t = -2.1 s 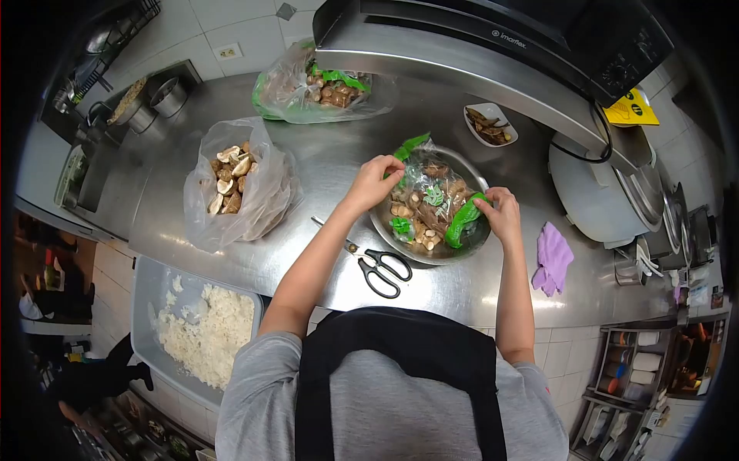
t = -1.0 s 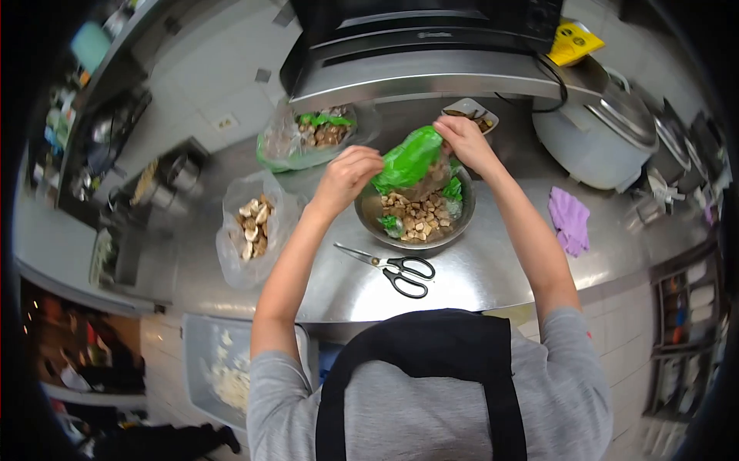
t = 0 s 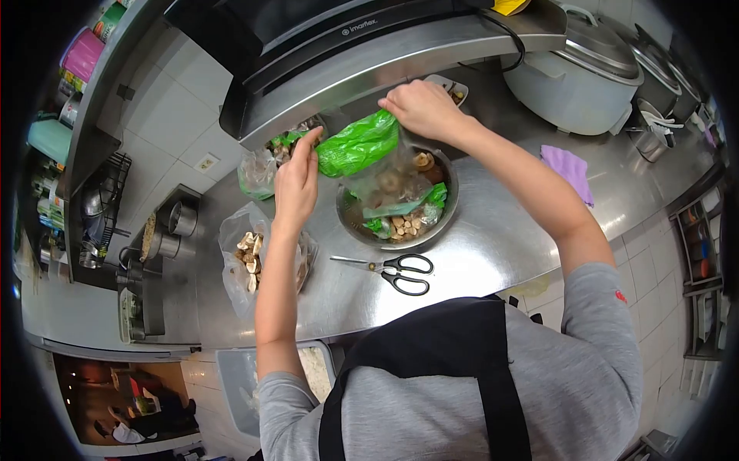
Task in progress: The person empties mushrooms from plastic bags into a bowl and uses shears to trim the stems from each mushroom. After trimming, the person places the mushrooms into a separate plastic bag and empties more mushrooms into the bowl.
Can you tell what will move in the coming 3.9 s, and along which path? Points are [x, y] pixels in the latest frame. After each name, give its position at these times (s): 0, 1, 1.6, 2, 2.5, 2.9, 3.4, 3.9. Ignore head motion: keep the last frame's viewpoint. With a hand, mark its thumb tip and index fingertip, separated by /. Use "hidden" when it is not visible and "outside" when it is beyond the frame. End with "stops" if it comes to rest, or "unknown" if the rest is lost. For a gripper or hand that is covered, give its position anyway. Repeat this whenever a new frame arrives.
clear and green plastic mushroom bag: [375, 165] [370, 186] [375, 186] [375, 180] [378, 187] [376, 189] [384, 177] [384, 196]
left hand: [307, 153]/[309, 130] [330, 138]/[324, 148] [328, 141]/[321, 164] [347, 150]/[349, 138] [377, 170]/[364, 156] [359, 162]/[361, 152] [369, 155]/[362, 149] [371, 153]/[361, 156]
right hand: [381, 101]/[402, 110] [365, 121]/[366, 125] [360, 163]/[353, 127] [365, 141]/[374, 142] [358, 141]/[368, 138] [353, 136]/[366, 133] [356, 131]/[360, 133] [346, 147]/[358, 141]

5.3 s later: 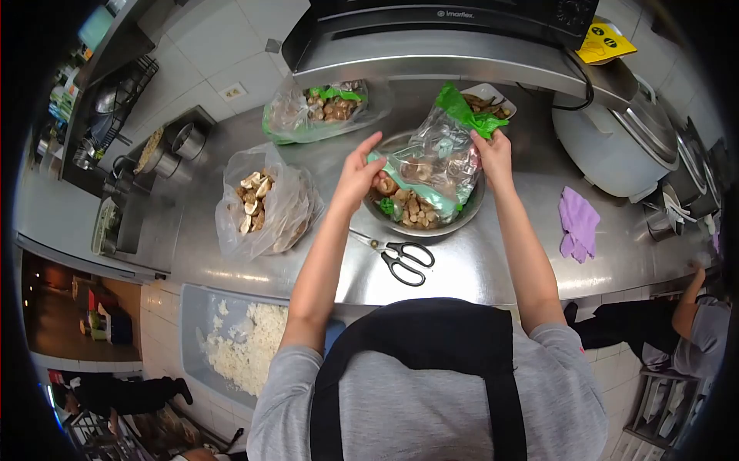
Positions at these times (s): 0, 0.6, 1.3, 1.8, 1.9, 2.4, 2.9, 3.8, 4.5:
clear and green plastic mushroom bag: [439, 156] [421, 152] [470, 230] [517, 290] [523, 292] [523, 314] [527, 294] [531, 292] [512, 304]
left hand: [384, 160]/[379, 133] [425, 150]/[373, 87] [446, 231]/[468, 213] [481, 293]/[472, 284] [485, 294]/[475, 285] [486, 300]/[487, 295] [520, 292]/[524, 287] [510, 283]/[514, 276] [496, 300]/[494, 289]
right hand: [472, 129]/[474, 131] [418, 150]/[417, 115] [482, 240]/[486, 238] [526, 278]/[531, 282] [534, 283]/[540, 287] [536, 298]/[538, 301] [522, 272]/[529, 273] [517, 288]/[523, 278] [539, 277]/[538, 262]

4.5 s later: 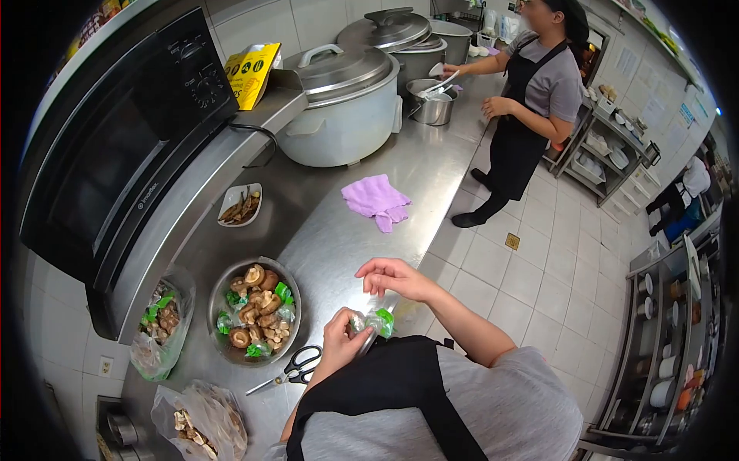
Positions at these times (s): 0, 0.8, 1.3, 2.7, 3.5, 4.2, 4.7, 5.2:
clear and green plastic mushroom bag: [373, 324] [355, 323] [354, 315] [363, 299] [221, 324] stops
black-handled kitchen shears: [288, 375] [288, 375] [288, 375] [288, 375] [288, 375] [296, 365] [340, 330] [300, 327]
brown shiitake mushroom: [239, 338] [239, 338] [239, 338] [239, 338] [239, 338] [241, 336] [223, 332] [243, 329]
left hand: [370, 327]/[359, 324] [355, 312]/[351, 307] [354, 307]/[345, 303] [351, 306]/[348, 287] [192, 362]/[169, 352] [238, 337]/[231, 331] [209, 334]/[210, 330] [221, 333]/[224, 316]
right hand: [370, 286]/[359, 277] [359, 313]/[357, 302] [353, 318]/[355, 305] [368, 305]/[360, 286] [358, 302]/[349, 291] [334, 353]/[303, 351] [366, 341]/[347, 318] [328, 345]/[314, 311]

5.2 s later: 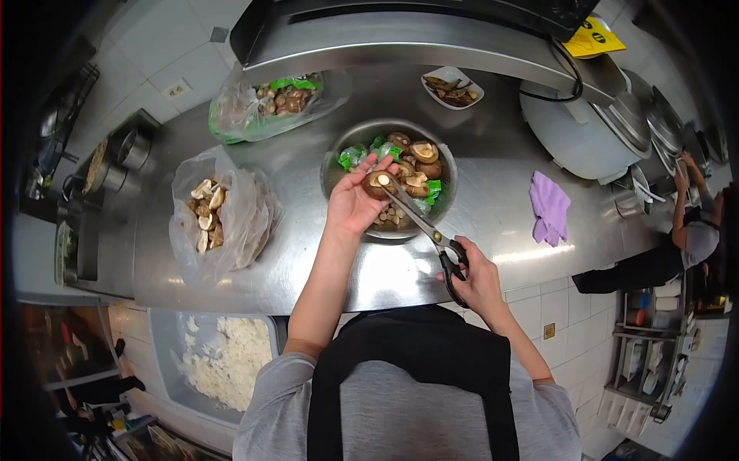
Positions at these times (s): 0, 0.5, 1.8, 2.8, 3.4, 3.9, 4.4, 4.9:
black-handled kitchen shears: [440, 240] [435, 232] [422, 248] [423, 241] [428, 236] [417, 239] [442, 232] [451, 228]
brown shiitake mushroom: [379, 183] [373, 181] [356, 171] [394, 179] [403, 182] [379, 187] [180, 203] hidden
left hand: [359, 166]/[375, 155] [362, 161]/[389, 152] [342, 154]/[360, 149] [381, 171]/[376, 164] [386, 177]/[384, 169] [349, 158]/[390, 156] [154, 196]/[159, 175] [366, 174]/[367, 159]
right hand: [438, 275]/[459, 239] [442, 268]/[461, 227] [429, 271]/[421, 257] [423, 273]/[420, 242] [424, 263]/[424, 239] [414, 266]/[418, 246] [442, 260]/[437, 240] [447, 252]/[446, 234]

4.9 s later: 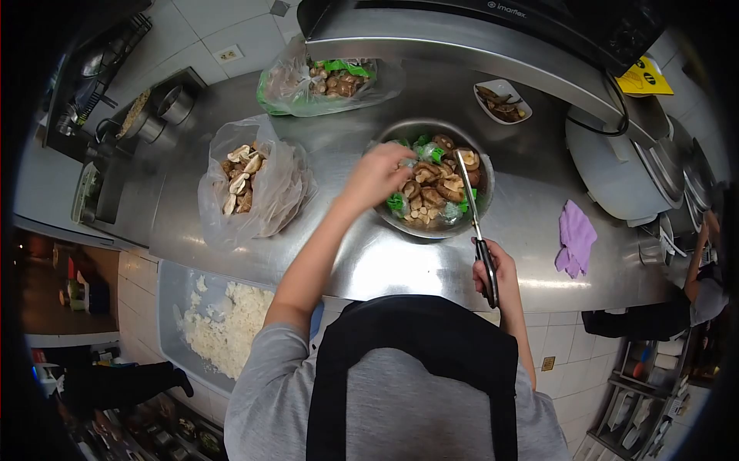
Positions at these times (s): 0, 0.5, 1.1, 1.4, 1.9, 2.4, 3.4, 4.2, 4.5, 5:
black-handled kitchen shears: [479, 237] [478, 271] [444, 258] [444, 256] [445, 254] [442, 252] [444, 255] [442, 254] [441, 252] [437, 248]
brown shiitake mushroom: [411, 188] [401, 154] [404, 170] [404, 173] [406, 172] [403, 176] [398, 175] [402, 176] [397, 176] [392, 175]
left hand: [407, 168]/[411, 154] [397, 148]/[403, 136] [389, 162]/[405, 151] [393, 159]/[407, 155] [398, 158]/[410, 153] [393, 159]/[409, 153] [389, 159]/[405, 151] [393, 158]/[409, 151] [388, 160]/[402, 151] [382, 159]/[397, 151]
right hand: [472, 260]/[473, 242] [464, 283]/[474, 258] [435, 288]/[444, 266] [434, 287]/[444, 265] [433, 283]/[445, 268] [433, 283]/[444, 268] [435, 284]/[445, 269] [432, 284]/[445, 269] [431, 283]/[443, 269] [429, 279]/[440, 263]

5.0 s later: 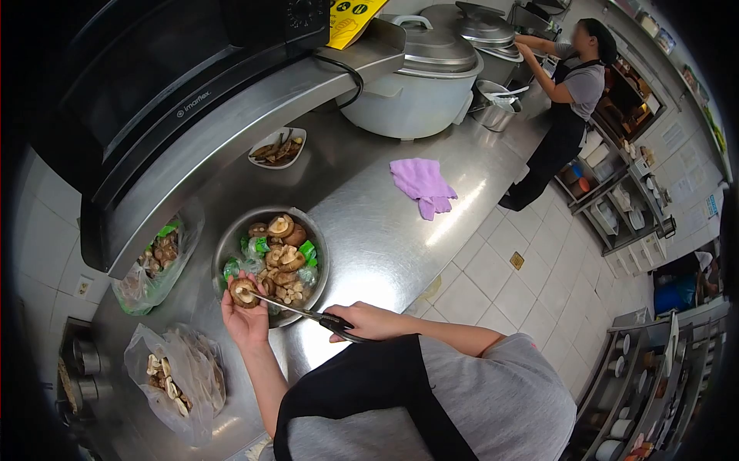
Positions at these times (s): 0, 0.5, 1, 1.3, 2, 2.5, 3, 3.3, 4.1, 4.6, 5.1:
black-handled kitchen shears: [314, 316] [325, 302] [318, 298] [316, 295] [320, 310] [317, 307] [317, 309] [320, 297] [334, 283] [312, 299] [310, 299]
brown shiitake mushroom: [245, 293] [242, 289] [253, 286] [260, 288] [248, 279] [258, 284] [255, 290] [184, 339] hidden hidden hidden
small brown shiitake mushroom: hidden hidden hidden hidden hidden hidden hidden hidden [266, 284] [236, 284] [240, 290]
left hand: [226, 291]/[230, 275] [223, 287]/[231, 270] [233, 283]/[244, 265] [239, 282]/[257, 268] [230, 280]/[235, 275] [242, 286]/[243, 284] [220, 292]/[243, 267] [155, 350]/[163, 320] [263, 286]/[259, 268] [226, 290]/[229, 277] [234, 292]/[230, 283]
right hand: [329, 343]/[329, 321] [337, 332]/[330, 295] [341, 324]/[333, 282] [344, 316]/[329, 279] [339, 334]/[324, 310] [332, 332]/[316, 305] [329, 331]/[323, 312] [338, 319]/[324, 306] [347, 305]/[338, 287] [336, 329]/[326, 293] [332, 328]/[323, 287]

